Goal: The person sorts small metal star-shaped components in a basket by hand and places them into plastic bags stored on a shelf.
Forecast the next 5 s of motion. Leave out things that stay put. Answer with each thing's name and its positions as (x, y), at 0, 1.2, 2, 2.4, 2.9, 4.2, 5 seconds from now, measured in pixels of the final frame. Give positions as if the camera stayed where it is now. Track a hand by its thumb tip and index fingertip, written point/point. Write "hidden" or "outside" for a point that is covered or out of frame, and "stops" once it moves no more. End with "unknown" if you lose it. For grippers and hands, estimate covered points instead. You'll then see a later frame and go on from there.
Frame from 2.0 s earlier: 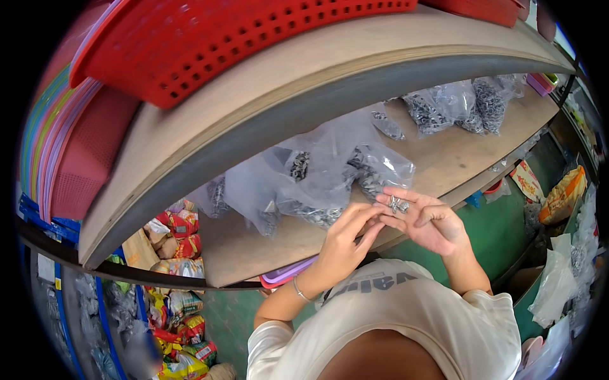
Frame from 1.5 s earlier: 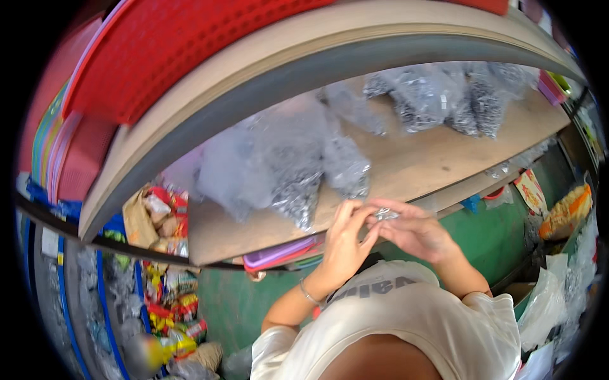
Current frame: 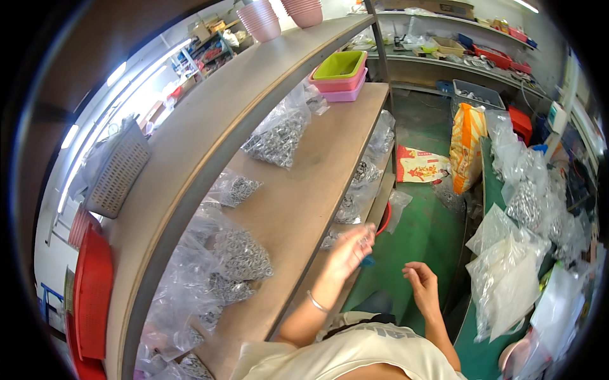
handful of small metal components: (363, 244) hidden hidden hidden hidden hidden outside
left hand: (365, 229)/(372, 225) (291, 106)/(287, 104) (307, 111)/(301, 109) (308, 111)/(302, 108) (326, 101)/(322, 96) (371, 345)/(365, 345) outside
right hand: (409, 270)/(405, 267) (374, 123)/(372, 123) (381, 117)/(378, 119) (386, 119)/(383, 120) (374, 114)/(370, 114) (364, 348)/(364, 338) outside

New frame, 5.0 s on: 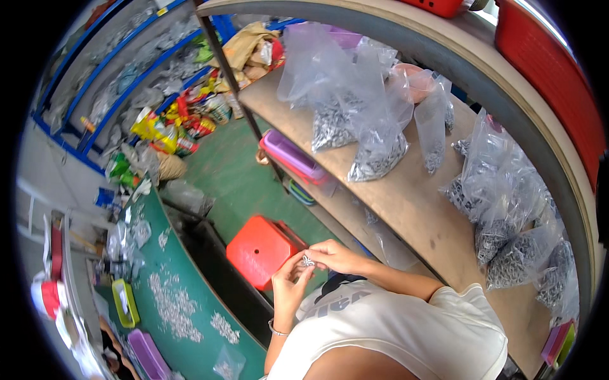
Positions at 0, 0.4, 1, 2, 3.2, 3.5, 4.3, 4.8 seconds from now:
handful of small metal components: (307, 260) (304, 225) (284, 183) hidden hidden hidden hidden hidden
left hand: (313, 267)/(307, 253) (307, 233)/(303, 221) (286, 188)/(283, 176) (180, 126)/(182, 122) (210, 100)/(211, 103) (219, 87)/(219, 90) (259, 67)/(258, 70) (293, 41)/(294, 44)
right hand: (307, 253)/(313, 266) (303, 219)/(307, 231) (287, 168)/(286, 166) (178, 120)/(179, 123) (258, 125)/(259, 128) (257, 100)/(257, 104) (316, 69)/(315, 70) (335, 52)/(334, 53)

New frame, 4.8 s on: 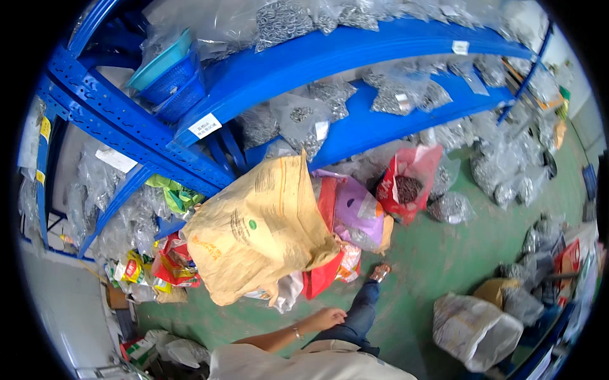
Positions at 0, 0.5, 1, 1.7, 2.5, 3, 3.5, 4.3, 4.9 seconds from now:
clear bag of metal parts with white label: (393, 95) (393, 95) (393, 95) (393, 108) (400, 94) stops
left hand: (343, 318)/(345, 316) (427, 261)/(430, 262) (417, 224)/(421, 222) (420, 239)/(422, 237) (411, 200)/(416, 199) (452, 170)/(458, 170) (480, 155)/(478, 158) (455, 181)/(454, 187) (462, 183)/(461, 188)
right hand: (412, 345)/(409, 348) (437, 266)/(435, 267) (429, 171)/(429, 162) (404, 116)/(404, 114) (440, 206)/(438, 203) (460, 175)/(459, 166) (475, 164)/(472, 163) (459, 185)/(456, 185) (460, 189)/(457, 191)

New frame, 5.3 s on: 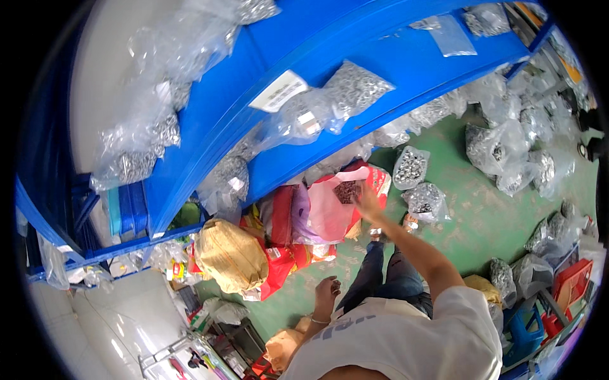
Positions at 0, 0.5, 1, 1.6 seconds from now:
left hand: (331, 281)/(337, 279) (330, 297)/(336, 296) (341, 295)/(345, 292) (346, 277)/(350, 274)
right hand: (352, 197)/(358, 183) (361, 100)/(360, 99) (305, 134)/(307, 118) (356, 225)/(355, 222)

